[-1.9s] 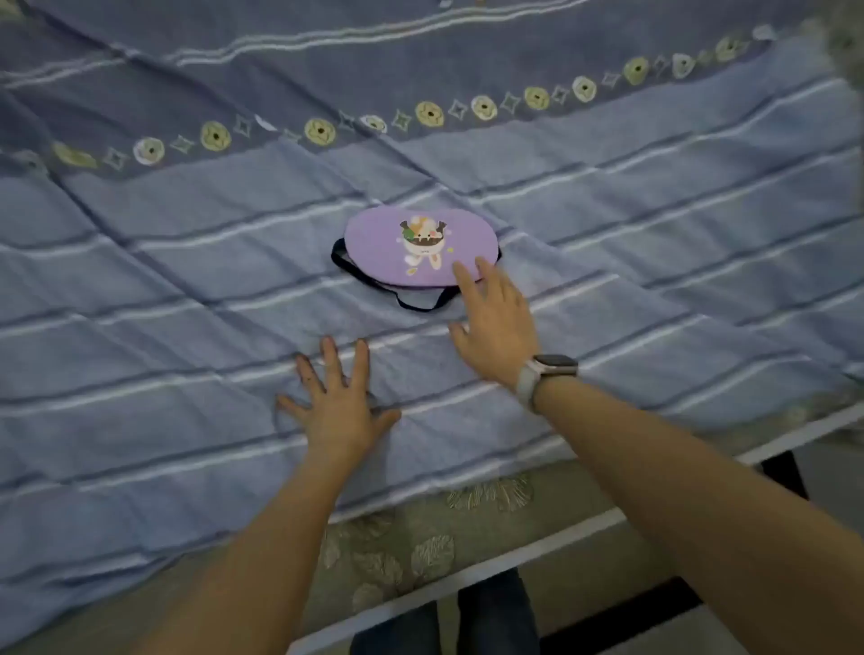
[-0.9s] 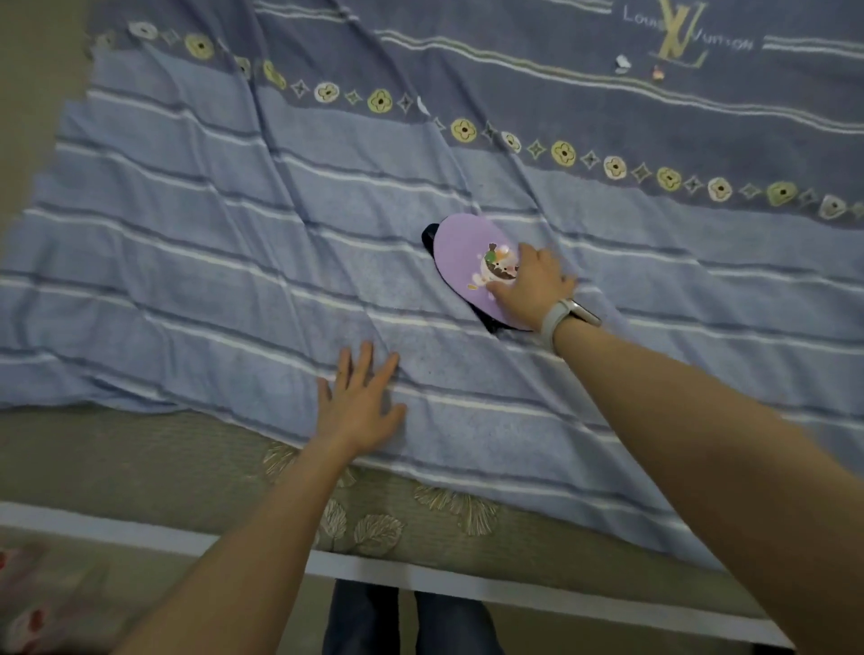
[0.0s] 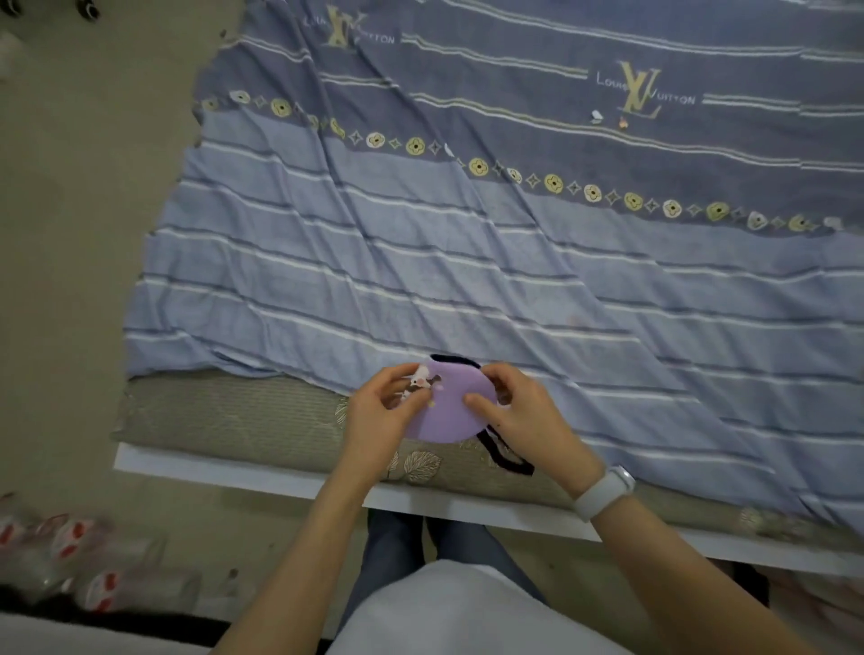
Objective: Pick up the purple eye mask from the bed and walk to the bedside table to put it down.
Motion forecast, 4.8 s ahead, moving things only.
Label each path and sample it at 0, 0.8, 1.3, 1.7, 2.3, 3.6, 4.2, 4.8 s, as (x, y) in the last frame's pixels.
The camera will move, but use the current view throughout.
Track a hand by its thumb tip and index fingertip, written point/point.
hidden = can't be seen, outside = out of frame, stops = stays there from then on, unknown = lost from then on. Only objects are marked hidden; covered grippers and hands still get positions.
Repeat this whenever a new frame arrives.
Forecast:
purple eye mask: (447, 402) (412, 399) (349, 425) (97, 577) outside outside outside outside
left hand: (433, 390)/(428, 365) (387, 374)/(394, 364) (311, 401)/(319, 442) (26, 544)/(20, 560) outside outside outside outside
right hand: (464, 392)/(466, 380) (432, 389)/(431, 391) (369, 411)/(379, 419) (95, 497)/(87, 520) outside outside outside outside

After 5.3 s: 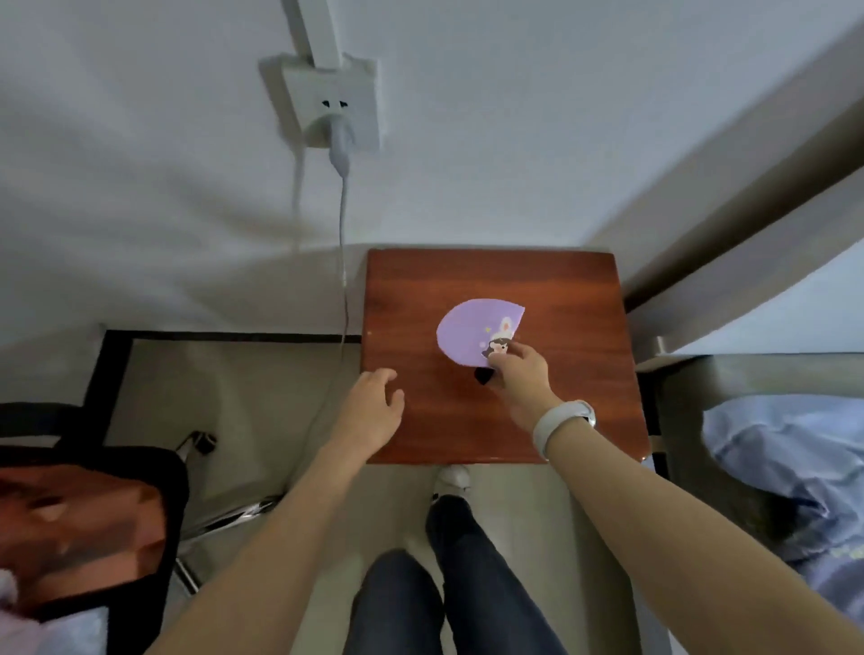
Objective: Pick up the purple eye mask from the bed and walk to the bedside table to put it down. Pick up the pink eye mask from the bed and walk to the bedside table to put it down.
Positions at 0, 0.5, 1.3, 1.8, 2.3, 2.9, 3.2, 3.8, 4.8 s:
purple eye mask: (478, 331) (431, 261) (423, 263) stops
left hand: (399, 390)/(395, 374) (406, 361)/(391, 319) (405, 364)/(391, 320) (427, 352)/(420, 325) outside outside outside outside outside
right hand: (486, 362)/(492, 347) (413, 283)/(416, 281) (411, 299)/(409, 270) (495, 318)/(491, 300) outside outside outside outside outside

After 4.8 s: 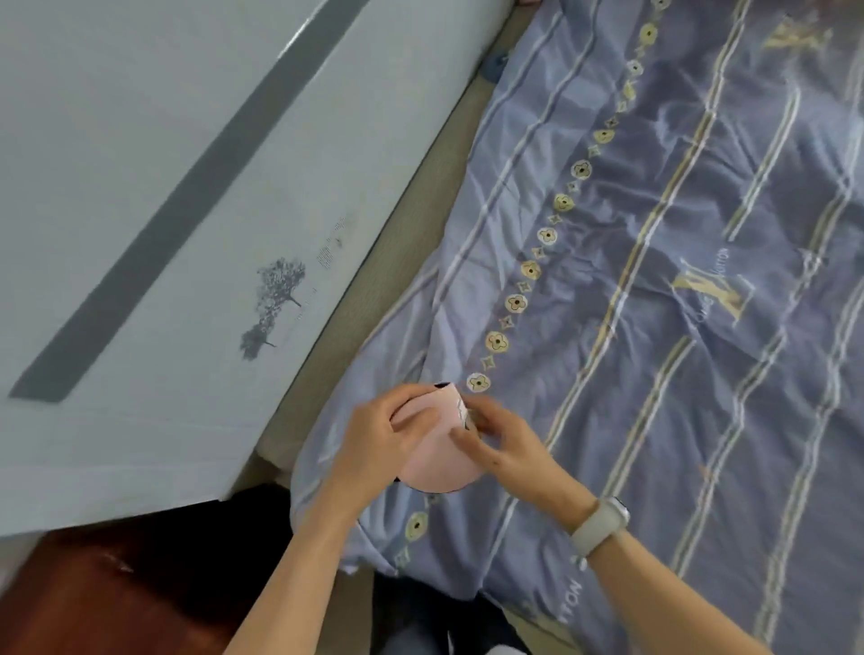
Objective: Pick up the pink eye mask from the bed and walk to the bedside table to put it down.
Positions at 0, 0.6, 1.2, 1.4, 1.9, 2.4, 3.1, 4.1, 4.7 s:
pink eye mask with black back: (437, 440) (415, 536) (365, 542) (385, 512) (288, 585) outside outside outside outside
left hand: (436, 407)/(448, 387) (367, 545)/(362, 506) (234, 623)/(236, 590) (205, 556)/(215, 521) (257, 558)/(263, 550) (203, 621)/(239, 613) outside outside outside
right hand: (446, 427)/(440, 401) (441, 495)/(436, 497) (412, 479)/(400, 469) (421, 467)/(413, 466) (324, 542)/(341, 556) (245, 640)/(243, 652) outside outside outside

